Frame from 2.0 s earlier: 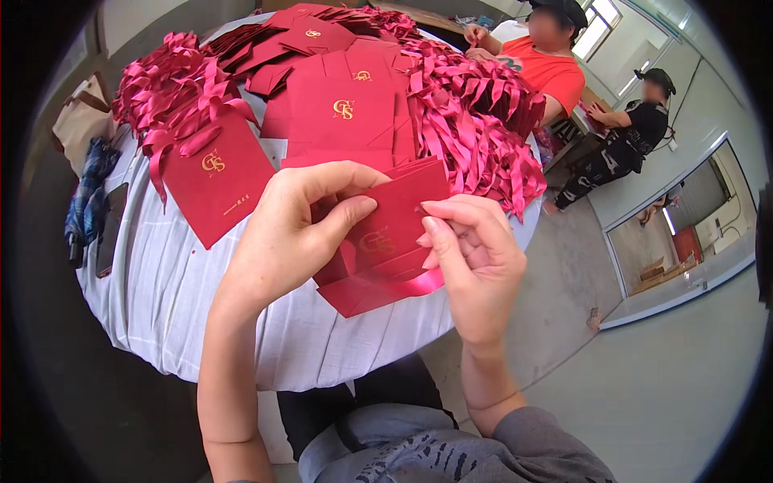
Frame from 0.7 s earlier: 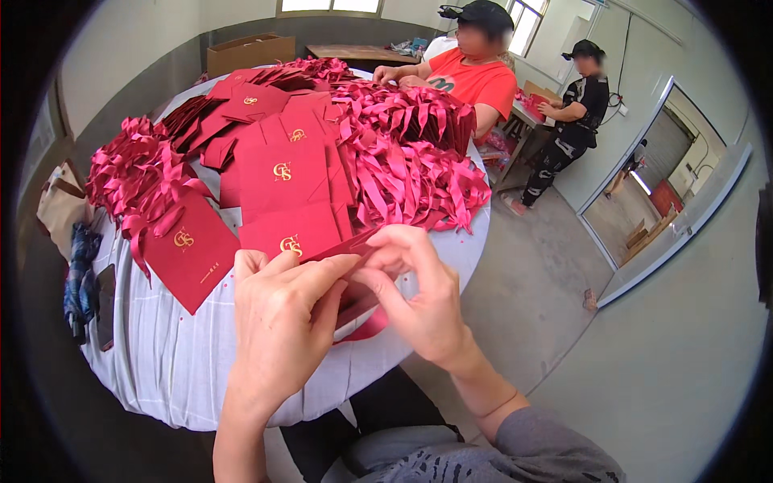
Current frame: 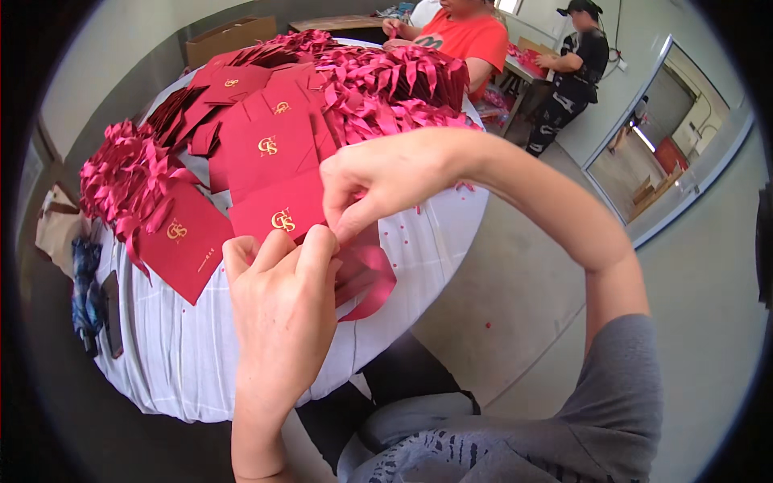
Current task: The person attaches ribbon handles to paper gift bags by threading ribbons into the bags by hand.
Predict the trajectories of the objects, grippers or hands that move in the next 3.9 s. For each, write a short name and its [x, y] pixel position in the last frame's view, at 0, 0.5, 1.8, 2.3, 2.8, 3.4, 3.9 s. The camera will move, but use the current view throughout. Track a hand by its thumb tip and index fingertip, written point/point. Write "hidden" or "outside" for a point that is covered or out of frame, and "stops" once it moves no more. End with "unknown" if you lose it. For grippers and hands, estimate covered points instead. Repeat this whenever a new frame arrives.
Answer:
red paper gift bag with gold logo: [344, 275] [347, 259] [348, 267] [327, 293] [321, 316] [329, 331] [333, 336]
pink satin ribbon: [374, 293] [331, 204] [337, 197] [310, 264] [303, 272] [315, 289] [290, 300]
left hand: [328, 262]/[328, 259] [325, 266]/[328, 257] [334, 257]/[327, 259] [237, 271]/[259, 311] [264, 254]/[257, 269] [290, 307]/[262, 282] [376, 355]/[328, 296]
right hand: [346, 241]/[351, 235] [320, 159]/[315, 165] [332, 228]/[318, 221] [316, 207]/[308, 212] [313, 239]/[307, 231] [318, 260]/[314, 221] [284, 262]/[284, 250]

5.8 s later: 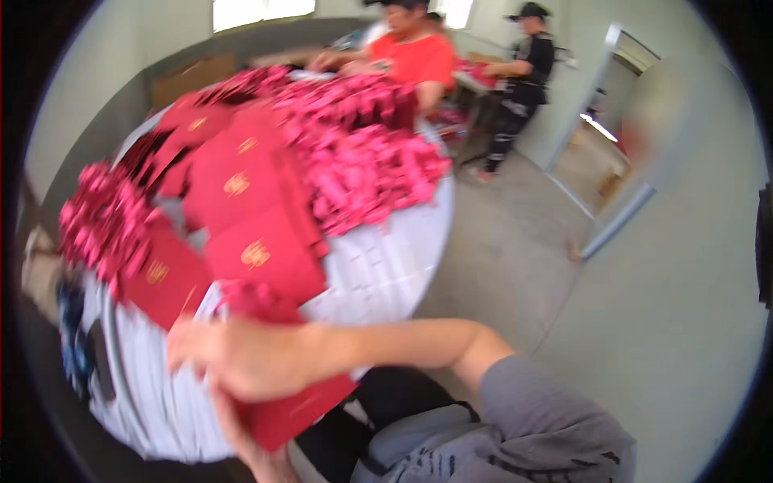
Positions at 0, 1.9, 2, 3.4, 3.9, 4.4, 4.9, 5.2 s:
red paper gift bag with gold logo: [287, 396] [277, 306] [277, 306] [261, 286] [257, 294] [253, 301] [256, 299] [260, 289]
pink satin ribbon: [248, 298] [244, 279] [247, 279] [194, 279] [201, 266] [241, 224] [247, 224] [248, 224]
pink satin ribbon: hidden hidden hidden hidden [292, 302] [285, 314] [269, 293] [274, 298]
left hand: [207, 396]/[215, 359] [250, 327]/[255, 291] [249, 326]/[253, 293] [195, 314]/[194, 302] [211, 295]/[210, 280] [212, 290]/[220, 277] [217, 293]/[224, 281] [226, 301]/[226, 281]
right hand: [214, 379]/[185, 372] [306, 301]/[301, 276] [304, 303]/[302, 279] [331, 272]/[331, 265] [257, 277]/[249, 265] [251, 281]/[250, 273] [251, 292]/[246, 285] [259, 296]/[263, 293]

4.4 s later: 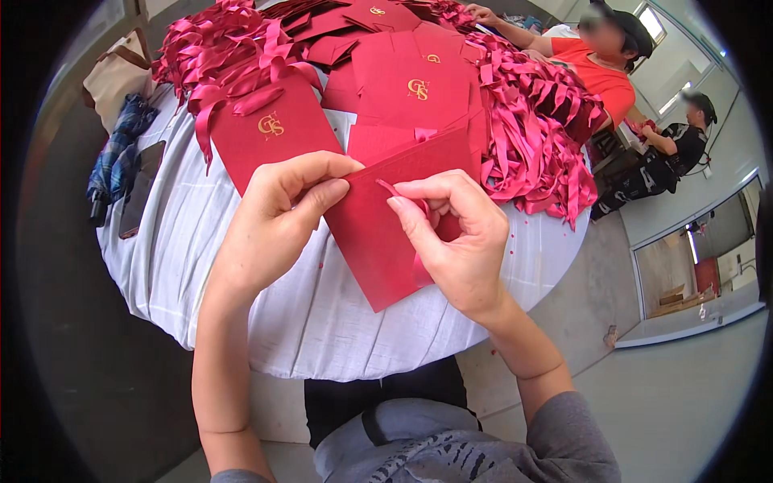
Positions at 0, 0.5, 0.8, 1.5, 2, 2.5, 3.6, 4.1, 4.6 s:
red paper gift bag with gold logo: [386, 223] [394, 224] [411, 218] [427, 216] [436, 213] [422, 230] [477, 236] [482, 238] [478, 229]
pink satin ribbon: [424, 134] [432, 139] [441, 140] [366, 173] [371, 171] [376, 171] [405, 209] [410, 204] [404, 192]
pink satin ribbon: [420, 260] [416, 227] [423, 237] [434, 246] [440, 245] [438, 282] [507, 296] [444, 321] [449, 283]
left hand: [343, 185]/[358, 175] [349, 193]/[363, 183] [361, 208]/[373, 185] [382, 228]/[397, 200] [384, 225]/[399, 195] [384, 225]/[407, 196] [428, 270]/[443, 260] [428, 268]/[456, 248] [422, 242]/[441, 225]
right hand: [399, 201]/[408, 193] [392, 213]/[397, 204] [403, 223]/[417, 225] [414, 228]/[426, 224] [417, 227]/[433, 227] [418, 233]/[441, 200] [408, 168]/[403, 168] [343, 114]/[340, 119] [444, 304]/[456, 286]

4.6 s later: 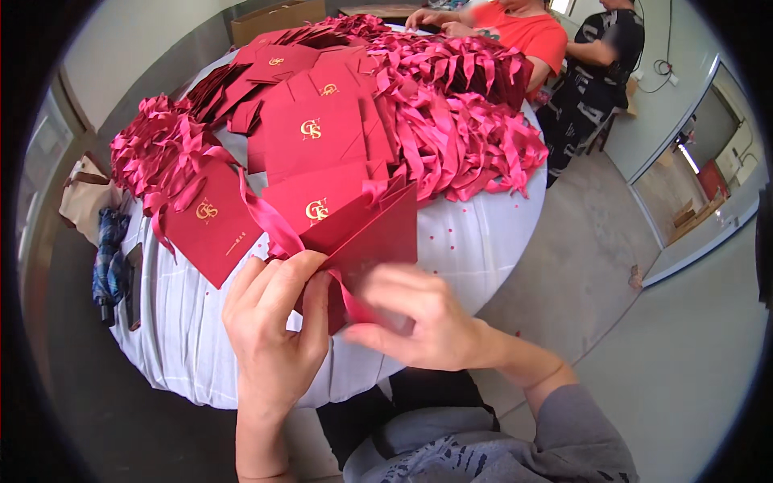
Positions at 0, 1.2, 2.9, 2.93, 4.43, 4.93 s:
red paper gift bag with gold logo: [362, 251] [357, 258] [365, 286] [365, 286] [368, 286] [381, 286]
pink satin ribbon: [280, 246] hidden [356, 211] [355, 211] [268, 260] [272, 262]
pink satin ribbon: [356, 307] [438, 265] [409, 332] [409, 332] [392, 327] [407, 323]
left hand: [316, 280]/[317, 263] [337, 221]/[333, 204] [344, 261]/[351, 237] [343, 262]/[351, 237] [349, 274]/[350, 230] [354, 275]/[359, 250]
right hand: [356, 327]/[364, 307] [543, 262]/[541, 252] [374, 264]/[391, 278] [374, 264]/[390, 277] [376, 231]/[380, 221] [371, 252]/[385, 241]

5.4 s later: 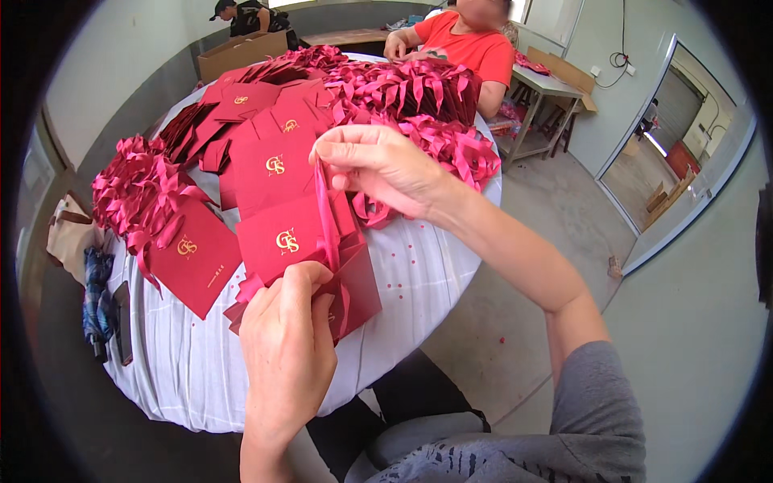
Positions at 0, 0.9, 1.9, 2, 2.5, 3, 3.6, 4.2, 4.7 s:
red paper gift bag with gold logo: [343, 292] [352, 295] [349, 304] [350, 303] [302, 304] [325, 317] [318, 317] [319, 324] [310, 333]
pink satin ribbon: [327, 229] [321, 211] [322, 258] [351, 271] [315, 305] [325, 307] [318, 302] [318, 305] [299, 308]
left hand: [317, 298]/[319, 280] [342, 299]/[331, 286] [321, 287]/[316, 276] [325, 290]/[322, 278] [218, 295]/[214, 297] [281, 284]/[249, 291] [238, 306]/[264, 292] [265, 323]/[267, 311] [210, 320]/[224, 317]
right hand: [324, 144]/[308, 154] [304, 234]/[298, 228] [308, 235]/[301, 237] [318, 244]/[310, 245] [331, 223]/[320, 228] [331, 236]/[322, 245] [321, 234]/[312, 236] [322, 237]/[318, 232] [313, 255]/[306, 243]

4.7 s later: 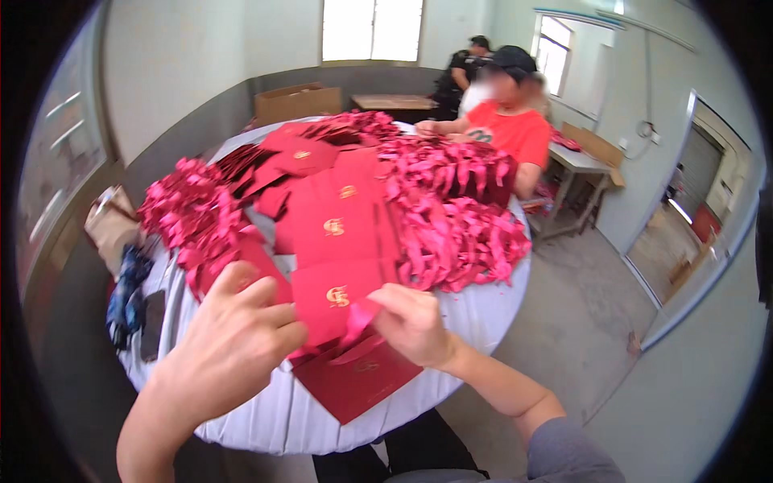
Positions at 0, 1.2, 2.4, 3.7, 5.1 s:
red paper gift bag with gold logo: [360, 372] [371, 367] [382, 375] [371, 359] [243, 266]
pink satin ribbon: [354, 350] [357, 329] [332, 340] [359, 319] [223, 232]
left hand: [273, 344]/[288, 344] [321, 316]/[339, 320] [348, 343]/[351, 332] [328, 318]/[345, 305] [219, 261]/[186, 235]
right hand: [370, 309]/[368, 298] [389, 284]/[398, 299] [309, 317]/[318, 311] [379, 290]/[372, 294] [247, 251]/[256, 223]

